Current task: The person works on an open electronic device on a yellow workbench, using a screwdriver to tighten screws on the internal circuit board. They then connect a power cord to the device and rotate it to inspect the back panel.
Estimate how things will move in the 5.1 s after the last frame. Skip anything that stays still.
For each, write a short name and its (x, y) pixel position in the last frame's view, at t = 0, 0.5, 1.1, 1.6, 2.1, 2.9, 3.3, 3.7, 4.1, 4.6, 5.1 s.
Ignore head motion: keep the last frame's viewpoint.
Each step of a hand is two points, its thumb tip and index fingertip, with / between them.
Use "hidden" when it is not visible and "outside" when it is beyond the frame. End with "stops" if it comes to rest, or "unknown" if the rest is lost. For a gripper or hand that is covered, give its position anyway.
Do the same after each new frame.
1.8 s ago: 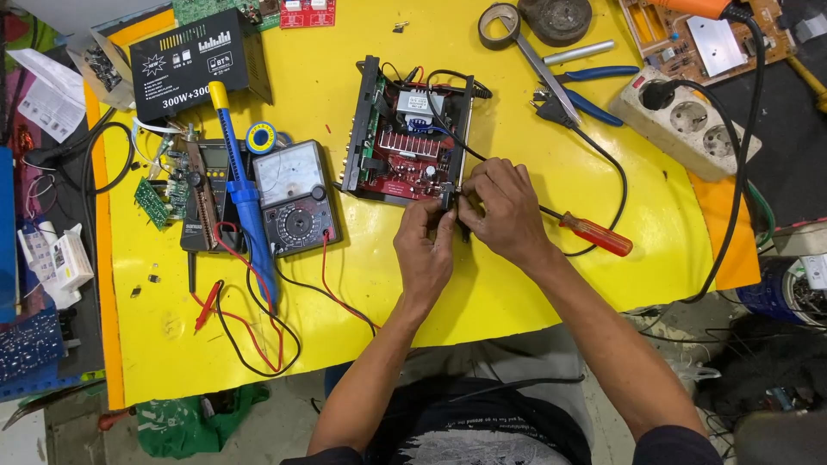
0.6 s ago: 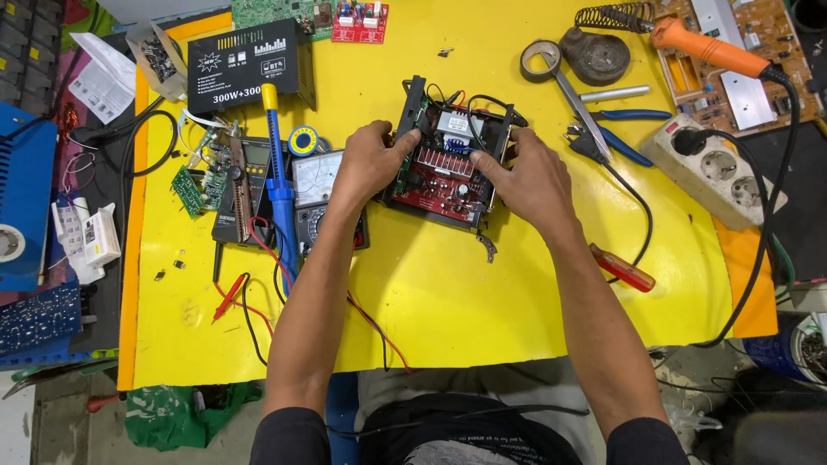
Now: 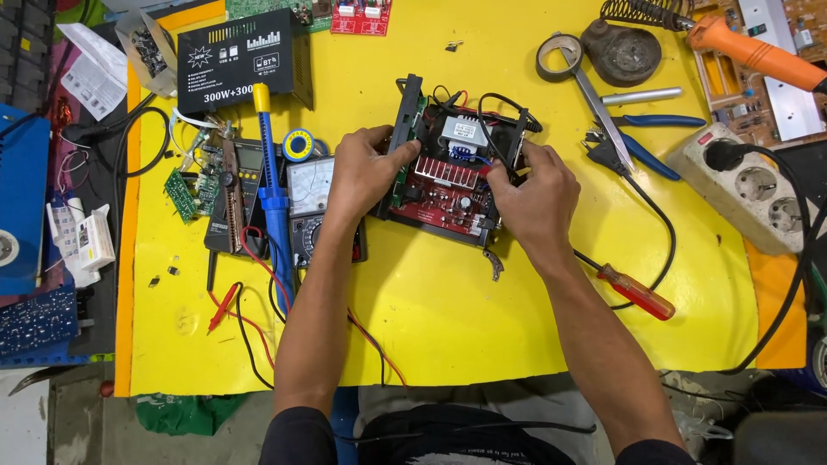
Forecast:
left hand: (420, 142)/(396, 130) (415, 152)/(397, 140) (418, 146)/(402, 138) (420, 147)/(404, 136) (419, 144)/(403, 134) (425, 148)/(407, 134) (424, 148)/(406, 135) (422, 147)/(410, 137) (426, 145)/(404, 129) (432, 149)/(424, 126) (425, 149)/(417, 121)
right hand: (499, 164)/(521, 146) (507, 162)/(521, 144) (508, 163)/(522, 143) (513, 160)/(524, 143) (515, 159)/(528, 144) (515, 159)/(527, 144) (518, 159)/(527, 145) (516, 159)/(526, 144) (515, 162)/(526, 144) stops

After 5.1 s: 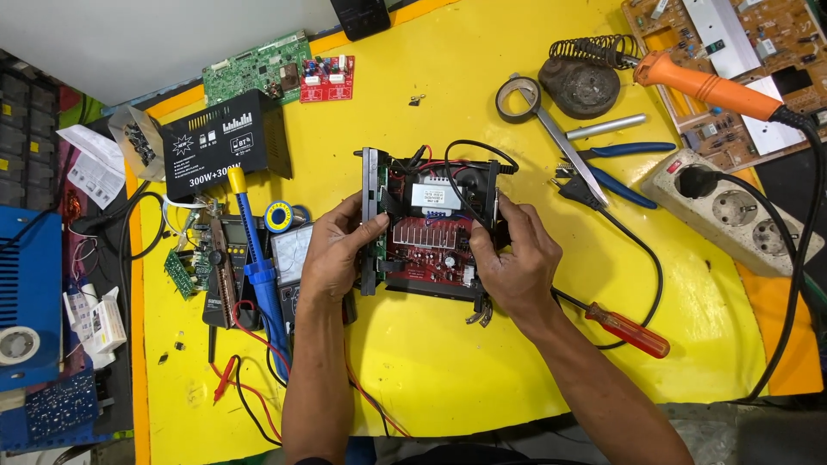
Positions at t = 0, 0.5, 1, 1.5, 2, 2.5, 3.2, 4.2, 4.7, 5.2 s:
open black amplifier with red circuit board: (428, 223) (427, 226) (430, 227) (431, 226) (433, 226) (432, 222) (431, 217) (417, 220) (412, 224) (410, 221)
left hand: (389, 217)/(382, 188) (385, 219)/(379, 186) (392, 221)/(389, 191) (396, 220)/(392, 190) (396, 219)/(393, 191) (390, 218)/(383, 193) (379, 208)/(376, 192) (367, 206)/(371, 193) (373, 208)/(372, 193) (388, 197)/(382, 194)
right hand: (481, 224)/(497, 201) (483, 223)/(499, 202) (482, 222)/(497, 199) (487, 215)/(499, 192) (487, 210)/(500, 187) (481, 206)/(490, 182) (484, 199)/(490, 176) (464, 208)/(465, 184) (467, 219)/(465, 192) (471, 224)/(465, 194)

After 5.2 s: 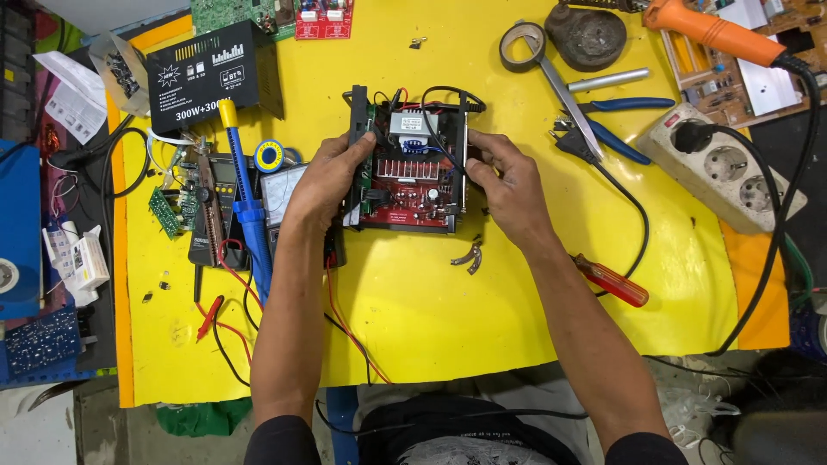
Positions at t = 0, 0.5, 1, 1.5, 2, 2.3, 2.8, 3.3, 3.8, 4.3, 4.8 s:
red-handled screwdriver: (583, 264) (583, 264) (583, 264) (574, 256) (571, 254) (588, 243) (593, 246) (547, 289) stops
left hand: (386, 132)/(380, 134) (389, 135)/(381, 137) (393, 117)/(367, 118) (401, 171)/(397, 151) (483, 241)/(486, 226) (487, 234)/(493, 218) (515, 260)/(514, 260) (453, 266)/(459, 265) (457, 257)/(462, 268) (460, 257)/(463, 275) (466, 254)/(469, 261)
right hand: (470, 164)/(465, 135) (466, 179)/(469, 144) (479, 166)/(473, 140) (515, 223)/(509, 220) (554, 249)/(555, 241) (581, 243)/(579, 237) (596, 252)/(591, 245) (534, 296)/(533, 286) stops

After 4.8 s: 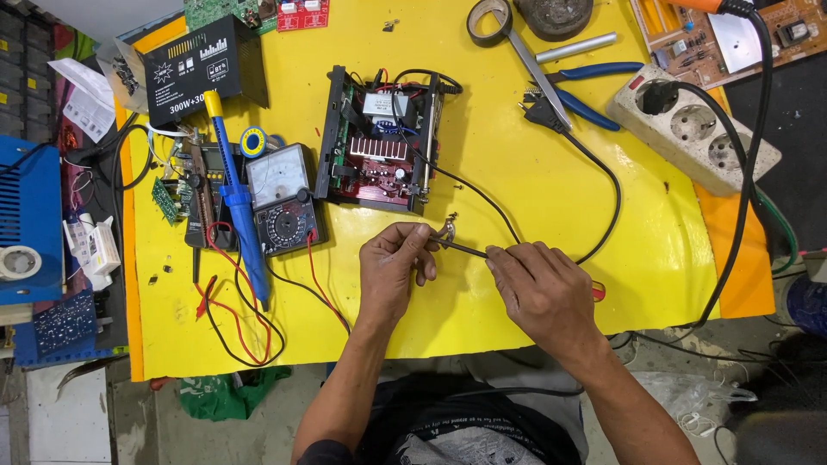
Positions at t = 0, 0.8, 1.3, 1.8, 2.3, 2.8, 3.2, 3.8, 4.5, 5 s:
red-handled screwdriver: (518, 264) (517, 218) stops
small screw: (432, 238) (426, 192) stops
left hand: (425, 225)/(430, 232) (325, 178)/(297, 156) (332, 145)/(316, 143) (339, 141)/(324, 140) (334, 141)/(323, 137) (396, 187)/(367, 166) (429, 205)/(400, 184) (426, 199)/(404, 183) stops
right hand: (488, 268)/(490, 255) (489, 217)/(493, 209) stops

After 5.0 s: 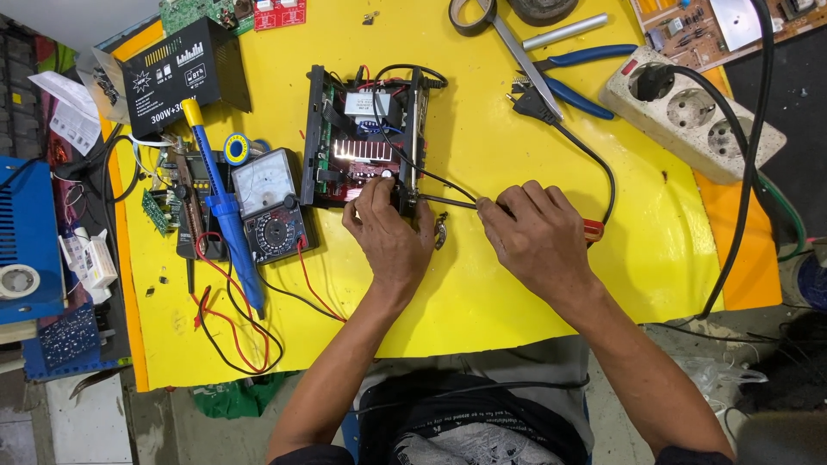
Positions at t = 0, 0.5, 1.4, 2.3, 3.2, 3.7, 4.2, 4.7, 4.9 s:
right hand: (481, 217)/(481, 205) (481, 215)/(478, 206) (479, 207)/(485, 202) (460, 205)/(475, 203) (438, 202)/(458, 203) (432, 199)/(448, 199) (429, 199)/(445, 204) (421, 196)/(438, 198) (422, 196)/(440, 203)

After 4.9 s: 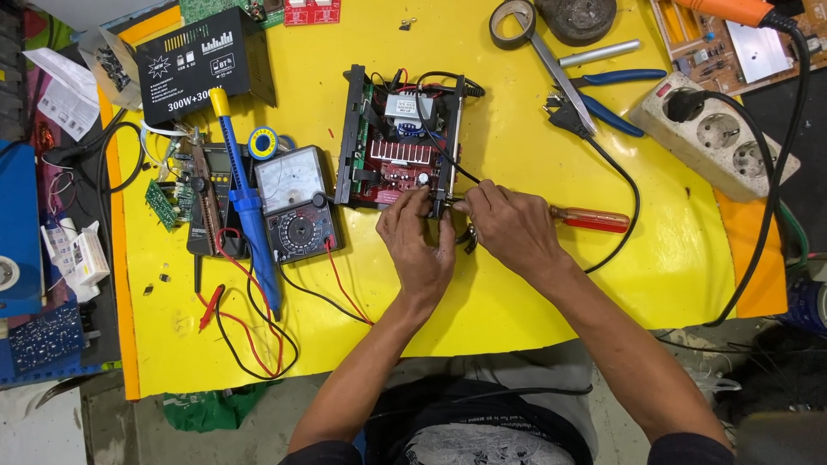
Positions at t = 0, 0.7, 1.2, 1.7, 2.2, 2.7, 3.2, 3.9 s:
red-handled screwdriver: (538, 212) (574, 208) (585, 193) (584, 204) (567, 252) (574, 246) (593, 207) (582, 175)
small screw: (477, 219) (477, 219) (477, 219) (471, 215) (463, 209) (474, 201) (506, 141) (493, 134)
left hand: (446, 213)/(425, 192) (445, 213)/(423, 188) (480, 239)/(480, 228) (490, 224)/(486, 217) (460, 202)/(458, 200) (479, 195)/(467, 190) (469, 134)/(448, 109) (455, 153)/(449, 102)
right hand: (462, 200)/(478, 208) (507, 184)/(505, 177) (582, 188)/(563, 194) (588, 201)/(575, 206) (562, 251)/(552, 242) (564, 245)/(555, 227) (596, 212)/(588, 200) (579, 177)/(573, 171)

